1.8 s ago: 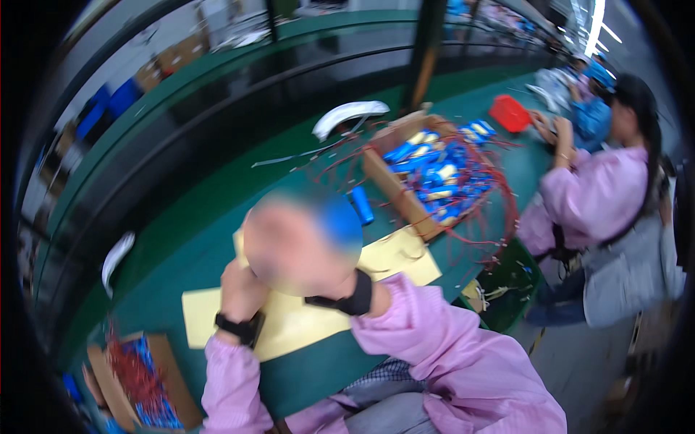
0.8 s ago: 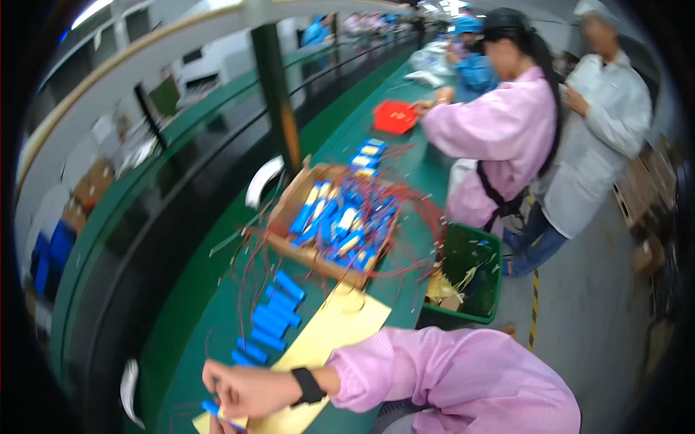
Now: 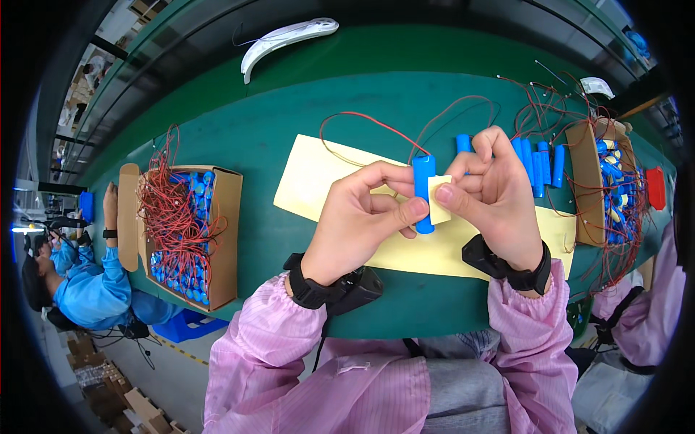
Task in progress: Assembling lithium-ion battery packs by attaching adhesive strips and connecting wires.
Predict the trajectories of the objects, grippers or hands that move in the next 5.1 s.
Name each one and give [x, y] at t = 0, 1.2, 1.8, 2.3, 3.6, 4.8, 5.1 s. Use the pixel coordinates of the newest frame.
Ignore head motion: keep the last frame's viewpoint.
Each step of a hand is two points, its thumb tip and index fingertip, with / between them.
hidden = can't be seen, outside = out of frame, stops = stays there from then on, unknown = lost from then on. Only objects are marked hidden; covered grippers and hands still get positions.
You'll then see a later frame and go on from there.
blue battery with red wire: [424, 194] [444, 237] [437, 235] [444, 243] [429, 241] [437, 253] [439, 256]
yellow-backed adhesive strip: [440, 200] [414, 210] [381, 232] hidden hidden hidden hidden
left hand: [424, 204]/[421, 178] [382, 201]/[389, 219] [382, 211]/[392, 228] [400, 224]/[401, 234] [386, 227]/[388, 235] [393, 231]/[398, 234] [394, 231]/[400, 242]
right hand: [440, 191]/[478, 159] [432, 188]/[420, 190] [431, 177]/[415, 180] [430, 186]/[414, 195] [425, 188]/[411, 192] [430, 195]/[416, 199] [431, 195]/[417, 201]

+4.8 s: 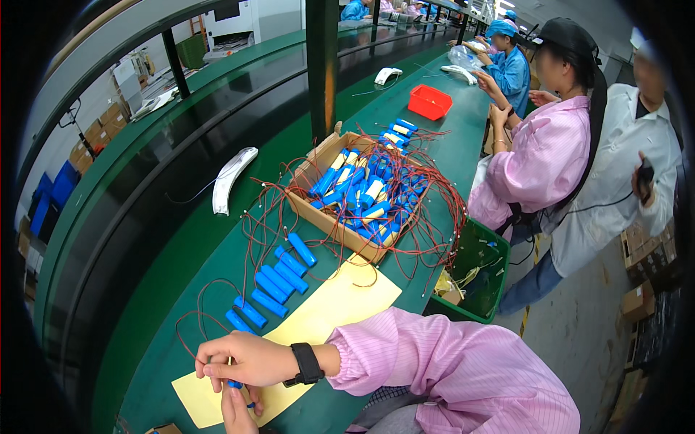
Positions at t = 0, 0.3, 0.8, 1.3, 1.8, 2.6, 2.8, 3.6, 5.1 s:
blue battery with red wire: [240, 392] [240, 393] [241, 393] [237, 393] [339, 174] hidden hidden hidden hidden
yellow-backed adhesive strip: hidden hidden hidden [241, 396] [343, 175] hidden hidden hidden hidden
long yellow adhesive sheet: [299, 335] [299, 335] [299, 335] [299, 335] [299, 335] [299, 335] [299, 335] [276, 369] [288, 371]
left hand: [234, 388]/[249, 382] [234, 388]/[252, 386] [235, 388]/[247, 382] [223, 385]/[245, 379] [231, 382]/[245, 374] [255, 381]/[245, 369] [271, 383]/[248, 366] [303, 387]/[292, 360] [260, 316]/[233, 320]
right hand: [208, 372]/[209, 376] [207, 373]/[210, 377] [208, 374]/[211, 378] [208, 369]/[206, 371] [347, 102]/[333, 104] [372, 112]/[379, 107] [357, 125]/[360, 102] [362, 330]/[347, 332] [207, 326]/[213, 310]

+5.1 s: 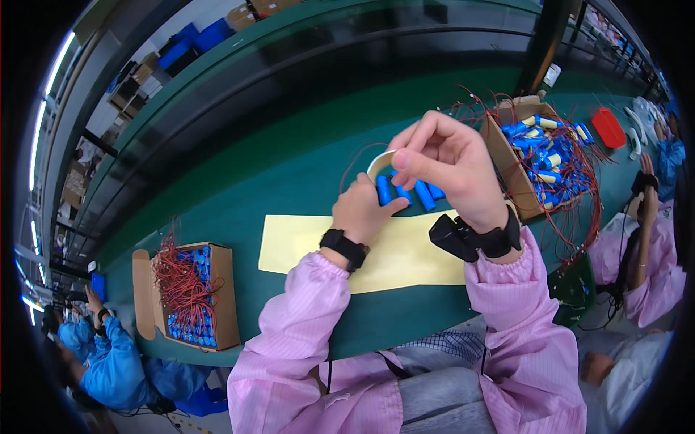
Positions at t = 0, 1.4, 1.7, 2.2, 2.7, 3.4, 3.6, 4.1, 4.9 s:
blue battery with red wire: [384, 190] [363, 223] [377, 261] [355, 236] [365, 228] [375, 255] [360, 256] [309, 238] [298, 242]
yellow-backed adhesive strip: [379, 162] [376, 224] [372, 277] [346, 241] [351, 239] [351, 257] [335, 260] [318, 256] [289, 248]
left hand: [403, 203]/[373, 193] [368, 239]/[358, 219] [356, 270]/[360, 252] [331, 244]/[331, 219] [347, 239]/[349, 214] [347, 241]/[353, 262] [325, 248]/[324, 276] [275, 231]/[306, 235] [265, 233]/[314, 234]
right hand: [406, 159]/[416, 151] [374, 218]/[385, 180] [351, 224]/[362, 226] [347, 218]/[335, 210] [346, 223]/[347, 225] [382, 153]/[374, 165] [413, 125]/[399, 136] [429, 121]/[412, 128] unknown

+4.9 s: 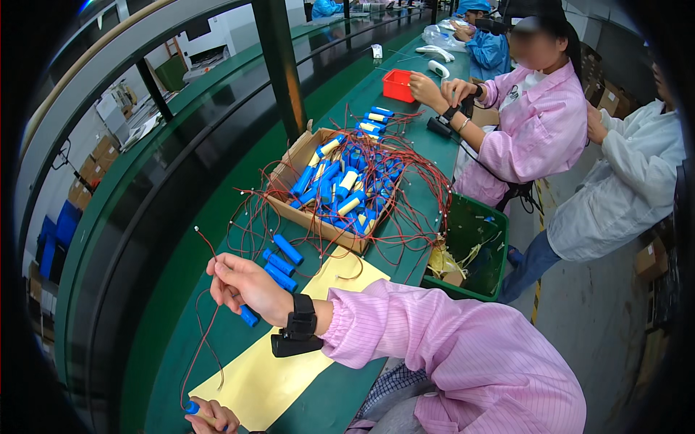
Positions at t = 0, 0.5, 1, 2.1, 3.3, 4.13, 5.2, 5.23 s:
blue battery with red wire: [202, 414] [202, 413] [188, 420] [181, 429] [266, 411] [406, 133] hidden hidden
yellow-backed adhesive strip: [206, 418] [205, 415] [191, 423] [184, 431] hidden hidden hidden hidden
left hand: [184, 418]/[213, 398] [186, 413]/[217, 405] [165, 419]/[198, 424] [161, 433]/[185, 421] [272, 403]/[271, 380] [275, 387]/[279, 383] [279, 383]/[275, 372] [284, 383]/[279, 370]

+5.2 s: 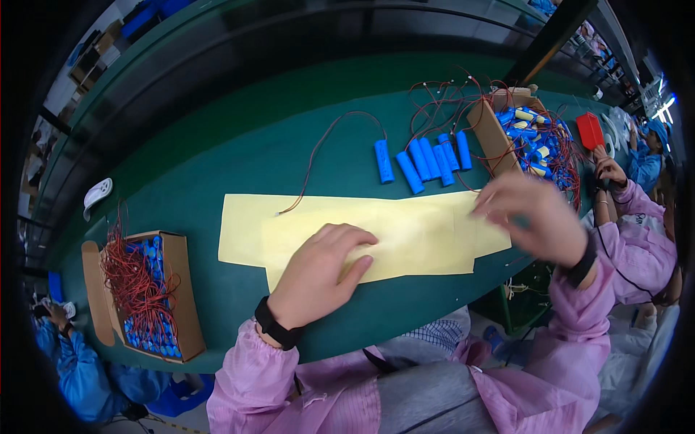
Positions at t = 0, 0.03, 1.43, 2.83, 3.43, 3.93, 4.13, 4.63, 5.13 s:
blue battery with red wire: [383, 161] [383, 161] [384, 152] [373, 165] [369, 163] [363, 179] [356, 182] [378, 196] [488, 215]
yellow-backed adhesive strip: hidden hidden [454, 125] hidden hidden hidden [364, 187] hidden hidden
left hand: [364, 258]/[366, 243] [368, 262]/[372, 244] [396, 166]/[361, 159] [383, 188]/[356, 160] [372, 182]/[360, 157] [365, 181]/[377, 176] [352, 173]/[369, 176] [391, 206]/[394, 200] [406, 251]/[418, 238]
right hand: [508, 208]/[493, 193] [485, 242]/[465, 232] [469, 121]/[466, 135] [395, 171]/[400, 181] [371, 165]/[367, 159] [384, 189]/[381, 185] [377, 192]/[365, 176] [370, 185]/[361, 196] [508, 198]/[496, 198]

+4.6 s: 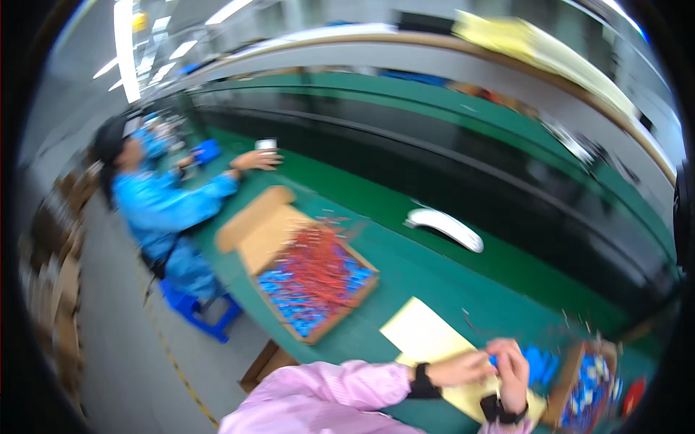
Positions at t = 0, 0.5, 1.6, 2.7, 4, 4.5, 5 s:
blue battery with red wire: [495, 360] [532, 396] hidden hidden hidden hidden hidden
white adhesive strip: hidden hidden hidden [574, 384] [529, 356] [578, 363] [562, 319]
white adhesive strip: hidden hidden hidden hidden hidden [545, 389] [541, 327]
long yellow adhesive sheet: [465, 395] [465, 395] [468, 378] [466, 377] [463, 377] [465, 378] [474, 377]
left hand: [493, 370]/[494, 368] [482, 396]/[490, 395] [474, 408]/[491, 396] [474, 406]/[493, 393] [472, 407]/[490, 394] [470, 405]/[489, 393] [481, 362]/[489, 358]
right hand: [500, 353]/[490, 354] [549, 395]/[544, 393] [565, 408]/[565, 409] [568, 398]/[577, 387] [521, 395]/[533, 363] [559, 395]/[573, 372] [510, 357]/[557, 331]

